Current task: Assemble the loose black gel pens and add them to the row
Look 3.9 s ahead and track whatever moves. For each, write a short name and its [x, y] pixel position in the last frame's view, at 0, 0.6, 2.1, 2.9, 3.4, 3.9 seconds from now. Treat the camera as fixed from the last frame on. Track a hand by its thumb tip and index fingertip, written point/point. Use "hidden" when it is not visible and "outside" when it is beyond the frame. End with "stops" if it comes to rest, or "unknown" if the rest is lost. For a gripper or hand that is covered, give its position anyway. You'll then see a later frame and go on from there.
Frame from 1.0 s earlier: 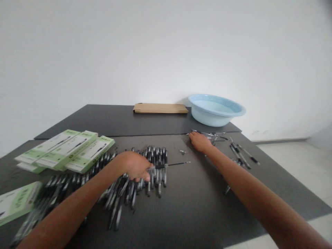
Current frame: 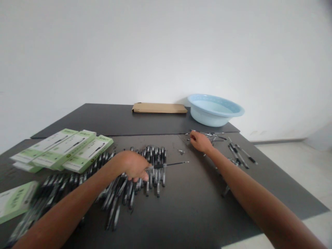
black gel pen with clear barrel and refill: [158, 166] [159, 167] [156, 163] stops
small silver pen tip cone: hidden hidden [185, 144] [185, 152] [183, 154] [181, 155]
right hand: [192, 139]/[190, 140] [192, 145]/[190, 145] [188, 143]/[188, 145] [188, 153]/[187, 152] [186, 154]/[185, 154] [184, 156]/[183, 156]

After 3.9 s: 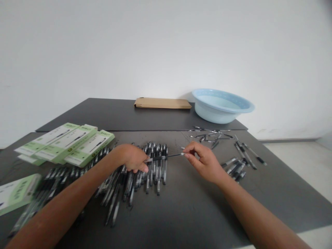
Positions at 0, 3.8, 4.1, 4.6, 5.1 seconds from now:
black gel pen with clear barrel and refill: [157, 158] [159, 164] stops
small silver pen tip cone: [183, 154] [170, 163] stops
left hand: [145, 171]/[137, 175] [148, 176]/[147, 168] stops
right hand: [186, 155]/[185, 155] [174, 165]/[172, 165] stops

